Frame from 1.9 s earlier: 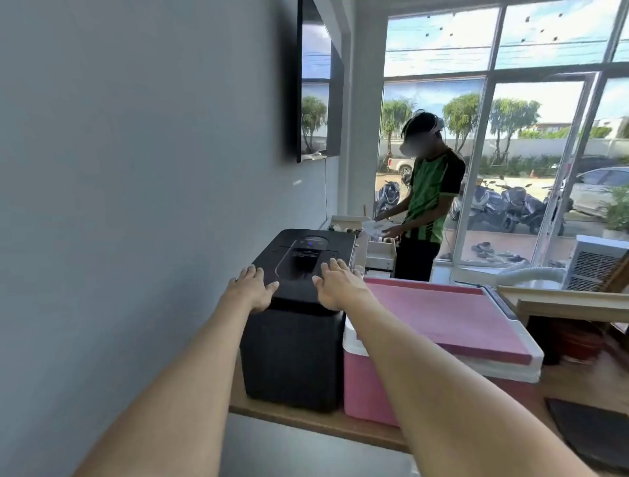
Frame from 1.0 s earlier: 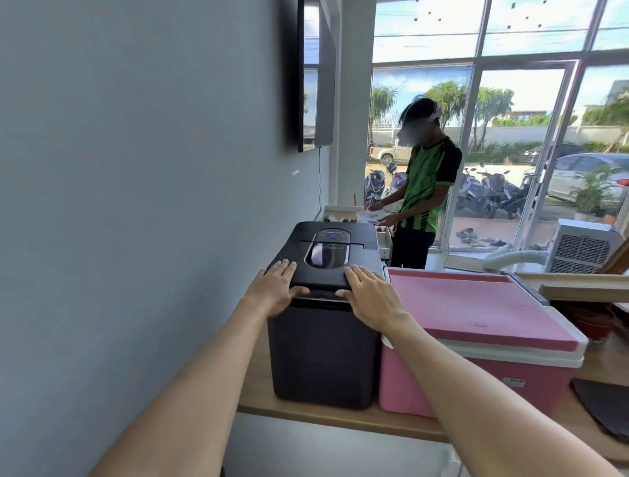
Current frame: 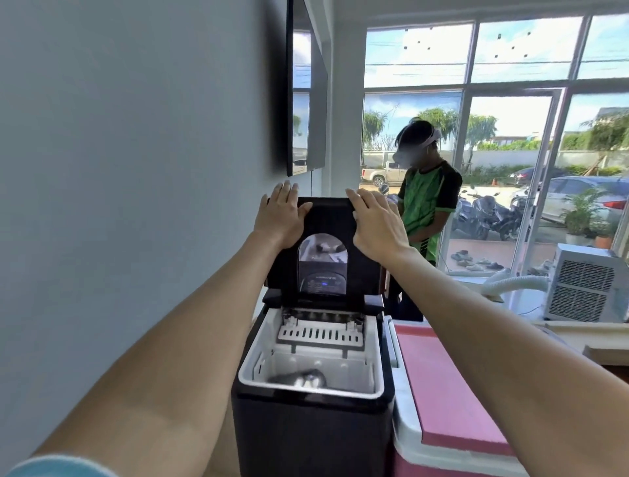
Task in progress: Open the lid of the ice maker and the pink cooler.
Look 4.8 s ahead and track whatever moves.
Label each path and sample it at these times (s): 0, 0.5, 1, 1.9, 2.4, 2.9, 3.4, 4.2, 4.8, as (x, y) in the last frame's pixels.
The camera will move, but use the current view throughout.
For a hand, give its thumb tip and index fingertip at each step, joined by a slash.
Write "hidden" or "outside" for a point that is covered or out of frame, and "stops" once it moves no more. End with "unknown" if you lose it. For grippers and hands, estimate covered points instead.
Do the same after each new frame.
pink cooler lid: (467, 384) (467, 384) (467, 384) (467, 384) (488, 375) (489, 363) (485, 300) (451, 285) (446, 302)
left hand: (306, 202)/(293, 183) (315, 209)/(303, 192) (324, 219)/(307, 203) (478, 405)/(441, 363) (497, 462)/(457, 383) (471, 408)/(460, 363) (470, 282)/(449, 258) (434, 230)/(417, 214) (419, 257)/(406, 243)
right hand: (362, 219)/(352, 187) (351, 212)/(350, 201) (367, 222)/(370, 204) (574, 423)/(567, 398) (592, 463)/(573, 402) (611, 426)/(593, 393) (583, 293)/(578, 266) (490, 236)/(485, 224) (466, 258)/(464, 250)

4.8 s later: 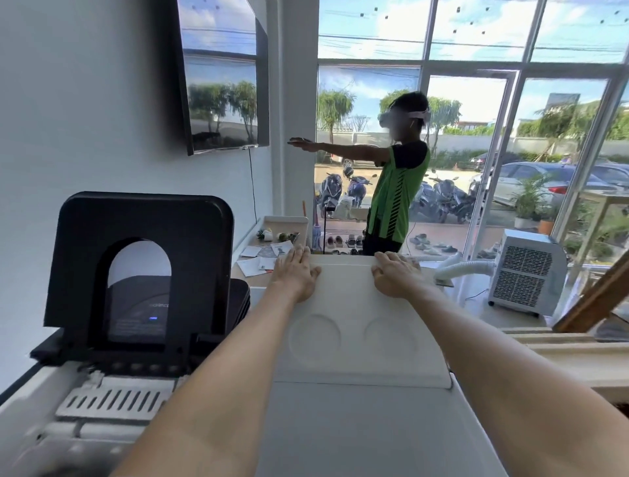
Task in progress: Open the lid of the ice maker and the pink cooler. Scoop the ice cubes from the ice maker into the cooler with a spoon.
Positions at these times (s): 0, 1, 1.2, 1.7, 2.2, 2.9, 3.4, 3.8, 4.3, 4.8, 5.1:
pink cooler lid: (354, 320) (358, 335) (353, 338) stops
metal ice scoop: outside outside outside outside outside outside (72, 453) outside outside outside outside
left hand: (317, 265)/(305, 246) (322, 309)/(306, 282) (316, 333)/(299, 302) (92, 453)/(87, 413) outside outside/(3, 375) outside outside outside outside outside
right hand: (375, 267)/(377, 254) (397, 315)/(401, 297) (394, 335)/(398, 311) (232, 436)/(243, 410) outside outside/(93, 433) (101, 420)/(100, 415) (119, 441)/(130, 426) outside outside outside

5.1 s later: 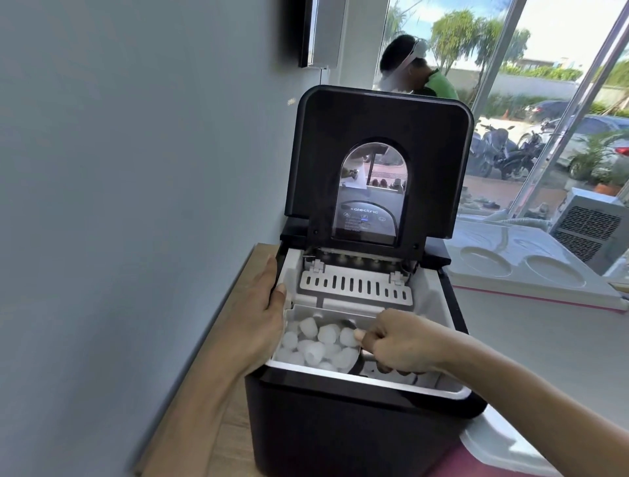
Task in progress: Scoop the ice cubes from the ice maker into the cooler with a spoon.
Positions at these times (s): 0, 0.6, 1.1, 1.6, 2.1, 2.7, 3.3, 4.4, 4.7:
metal ice scoop: (337, 348) (343, 321) (369, 309) (465, 300) (523, 342) (515, 346) (397, 320) (351, 352) (348, 347)
ice cubes: (319, 345) (329, 310) (352, 298) (457, 287) (517, 337) (437, 342) (338, 348) (317, 345) (318, 345)
right hand: (354, 334)/(383, 352) (368, 307)/(390, 338) (397, 298)/(414, 332) (504, 302)/(496, 339) (549, 353)/(543, 378) (552, 367)/(540, 342) (434, 312)/(411, 289) (365, 350)/(371, 361) (361, 351)/(380, 363)

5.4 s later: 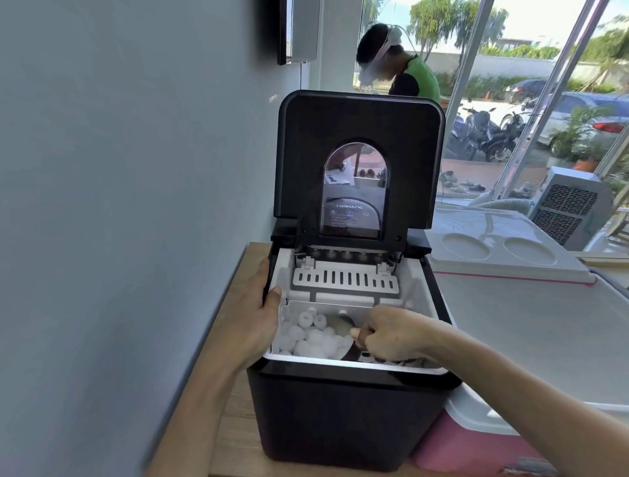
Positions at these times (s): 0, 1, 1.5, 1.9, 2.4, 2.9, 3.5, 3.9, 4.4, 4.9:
metal ice scoop: (336, 337) (335, 321) (343, 307) (334, 304) (368, 280) (504, 280) (488, 330) (490, 270) (366, 328) (373, 342)
ice cubes: (313, 336) (319, 313) (327, 300) (318, 298) (354, 269) (497, 272) (422, 302) (374, 321) (315, 344) (315, 344)
right hand: (351, 329)/(379, 345) (357, 313)/(392, 328) (368, 303)/(398, 324) (358, 300)/(382, 323) (396, 284)/(406, 312) (535, 296)/(518, 318) (526, 340)/(508, 313) (538, 291)/(519, 275) (400, 311)/(378, 312) (391, 318)/(394, 317)

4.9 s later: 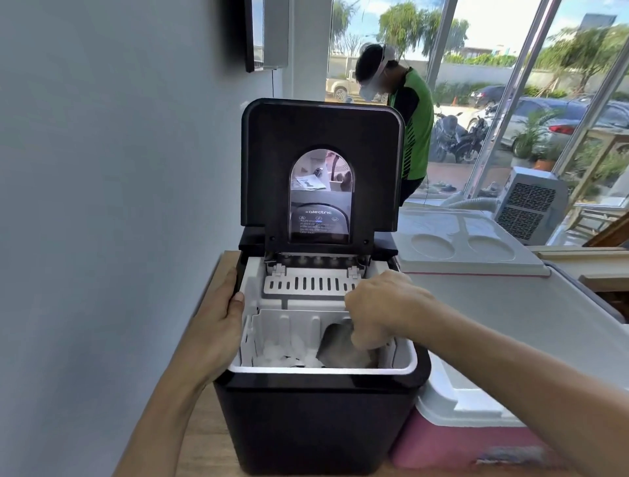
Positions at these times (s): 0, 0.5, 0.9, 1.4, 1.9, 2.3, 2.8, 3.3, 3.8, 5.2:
metal ice scoop: (344, 346) (338, 345) (314, 352) (303, 351) (302, 330) (300, 309) (303, 291) (407, 267) (454, 318) (331, 330)
ice cubes: (285, 352) (285, 352) (282, 353) (278, 348) (282, 325) (287, 304) (294, 286) (402, 264) (453, 321) hidden
right hand: (360, 322)/(364, 320) (357, 326)/(373, 340) (324, 349)/(345, 361) (315, 343)/(338, 351) (323, 322)/(356, 331) (322, 310)/(347, 337) (327, 296)/(327, 326) (436, 283)/(423, 304) (484, 336)/(474, 322) (352, 309)/(335, 316)

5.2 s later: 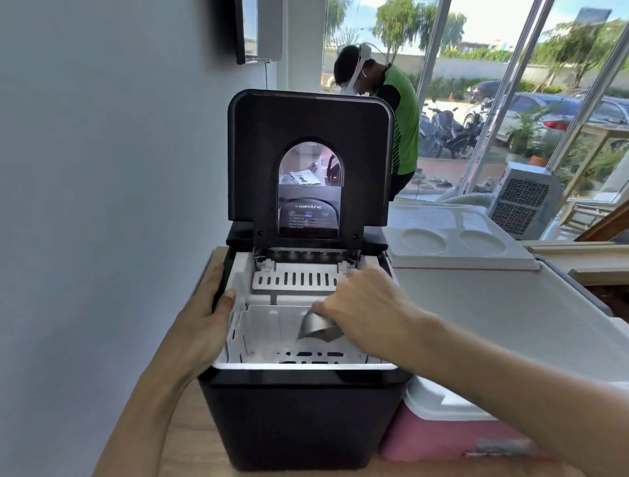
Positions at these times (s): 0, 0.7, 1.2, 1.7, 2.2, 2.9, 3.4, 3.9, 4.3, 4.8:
metal ice scoop: (319, 326) (333, 347) (322, 346) (288, 349) (284, 344) (285, 338) (283, 333) (286, 309) (287, 302) (373, 265)
ice cubes: hidden hidden hidden (265, 350) (268, 344) (264, 340) (267, 337) (269, 306) (276, 300) (367, 266)
right hand: (340, 304)/(323, 311) (349, 316)/(349, 319) (343, 332)/(362, 341) (305, 347)/(323, 358) (301, 333)/(318, 358) (305, 330)/(345, 340) (305, 325)/(335, 340) (311, 301)/(335, 328) (313, 295)/(321, 326) (405, 269)/(394, 295)

